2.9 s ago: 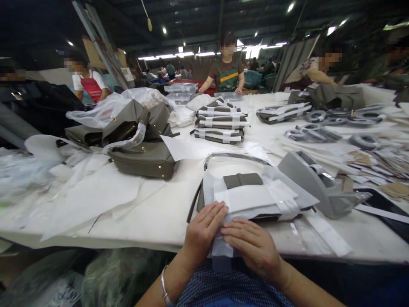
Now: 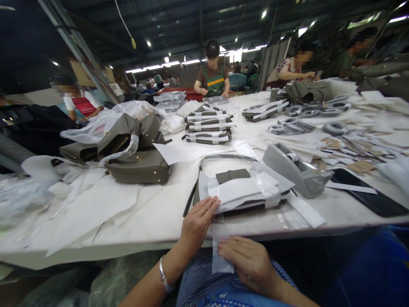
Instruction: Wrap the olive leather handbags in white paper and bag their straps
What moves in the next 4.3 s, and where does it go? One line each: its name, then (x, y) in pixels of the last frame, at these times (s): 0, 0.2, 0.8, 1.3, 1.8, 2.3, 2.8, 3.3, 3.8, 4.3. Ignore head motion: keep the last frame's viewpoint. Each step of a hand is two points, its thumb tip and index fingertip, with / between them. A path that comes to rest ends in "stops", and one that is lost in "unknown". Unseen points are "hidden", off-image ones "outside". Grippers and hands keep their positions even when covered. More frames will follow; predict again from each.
white paper strip: (222, 253) (219, 238) (216, 203) (218, 196) (218, 196) (217, 194) (217, 195) (216, 196) (215, 198) (212, 197)
piece of clear tape: hidden hidden hidden hidden hidden (302, 158) (331, 181) (308, 194) (214, 191) hidden
right hand: (233, 255)/(218, 255) (229, 235)/(216, 236) (216, 192)/(216, 195) (213, 190)/(218, 190) (298, 155)/(297, 157) (301, 155)/(308, 161) (335, 179)/(334, 186) (315, 195)/(312, 197) (219, 191)/(219, 195) (216, 194)/(215, 195)

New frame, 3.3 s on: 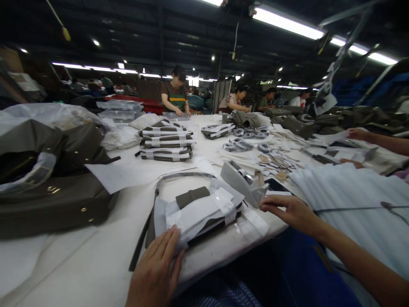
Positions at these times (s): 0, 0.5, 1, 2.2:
piece of clear tape: (258, 207) (175, 221) hidden hidden
right hand: (263, 208)/(261, 209) (181, 221)/(180, 226) (177, 223)/(176, 224) (169, 211)/(165, 195)

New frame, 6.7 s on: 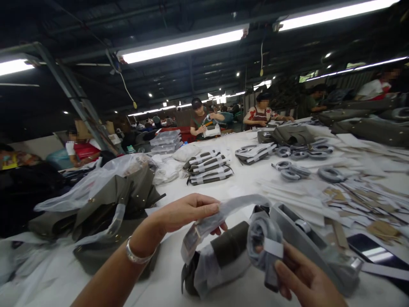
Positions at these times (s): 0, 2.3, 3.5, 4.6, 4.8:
olive leather handbag: (222, 254) (239, 270) (237, 269) outside outside
coiled wrapped strap: (264, 244) (211, 227) (214, 223) (229, 252) (229, 248)
small paper wrapping slip: hidden hidden (355, 220) (216, 229) (211, 227)
left hand: (223, 205)/(227, 223) (210, 232)/(193, 217) (215, 229)/(204, 220) (232, 245)/(232, 254) (229, 248)/(234, 244)
right hand: (269, 257)/(258, 242) (358, 239)/(348, 238) (368, 229)/(362, 234) (250, 261)/(230, 247) (246, 258)/(226, 250)

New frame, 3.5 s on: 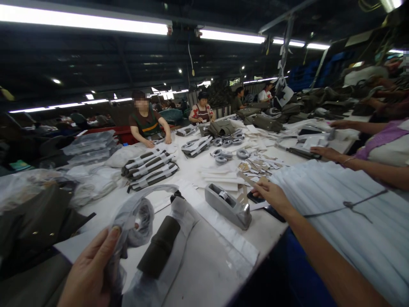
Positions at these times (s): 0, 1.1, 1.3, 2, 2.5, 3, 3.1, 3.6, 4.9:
olive leather handbag: (160, 253) (142, 294) (128, 305) (141, 295) outside (143, 290) (144, 292) (145, 294) hidden
coiled wrapped strap: (136, 223) (138, 243) (139, 240) (152, 232) (149, 239) hidden hidden hidden hidden
small paper wrapping slip: (248, 181) (124, 228) (118, 229) (126, 226) (171, 243) (140, 241) (136, 242) (135, 247) hidden
left hand: (129, 228)/(128, 224) (138, 236)/(147, 244) (134, 240)/(147, 234) (136, 242)/(106, 218) (133, 246)/(137, 232) (137, 249)/(138, 235) (132, 254)/(137, 237) (122, 257)/(129, 244) unknown
right hand: (252, 184)/(252, 188) (152, 241)/(144, 238) (149, 241)/(141, 242) (146, 232)/(145, 233) (169, 216)/(155, 233) (147, 243)/(147, 242) (144, 243)/(145, 238) (138, 247)/(141, 245) (237, 200)/(240, 204)

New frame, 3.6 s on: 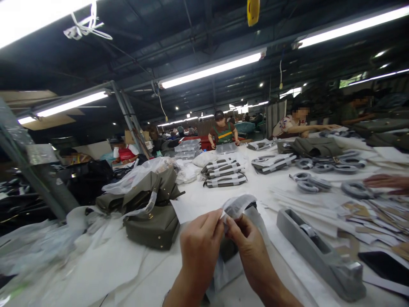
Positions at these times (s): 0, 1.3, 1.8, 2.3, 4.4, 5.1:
olive leather handbag: (229, 251) hidden hidden (232, 244) (243, 257) (232, 244)
coiled wrapped strap: hidden hidden hidden (225, 220) (242, 228) (225, 229)
small paper wrapping slip: (224, 218) hidden hidden (216, 219) (241, 237) (222, 220)
piece of clear tape: hidden (321, 243) (347, 250) (360, 287) hidden hidden
right hand: (227, 219)/(225, 221) (330, 244)/(335, 253) (360, 255)/(353, 260) (367, 289)/(360, 295) (253, 237)/(241, 230) (280, 238)/(272, 233)

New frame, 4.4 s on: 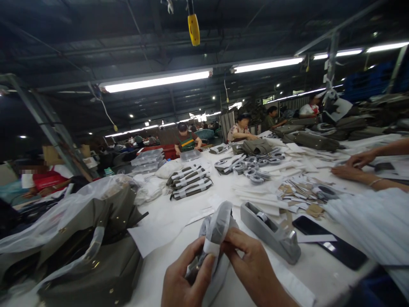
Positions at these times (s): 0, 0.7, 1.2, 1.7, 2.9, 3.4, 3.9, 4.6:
olive leather handbag: (216, 269) (205, 257) (208, 255) (212, 253) (200, 270) (200, 270) (200, 270) (194, 269)
coiled wrapped strap: (211, 239) (195, 245) hidden hidden hidden hidden hidden hidden
small paper wrapping slip: (212, 247) (192, 235) (199, 230) (208, 226) (207, 226) (207, 226) (207, 226) (203, 221)
hang tag with string: hidden hidden hidden (305, 195) (247, 244) outside outside hidden
left hand: (211, 256)/(209, 240) (190, 243)/(187, 228) unknown
right hand: (222, 244)/(211, 240) (244, 235)/(237, 231) (311, 210)/(315, 208) (303, 186)/(302, 189) (255, 272)/(251, 226) (244, 289)/(234, 259) (220, 278)/(217, 282) (195, 262)/(191, 256)

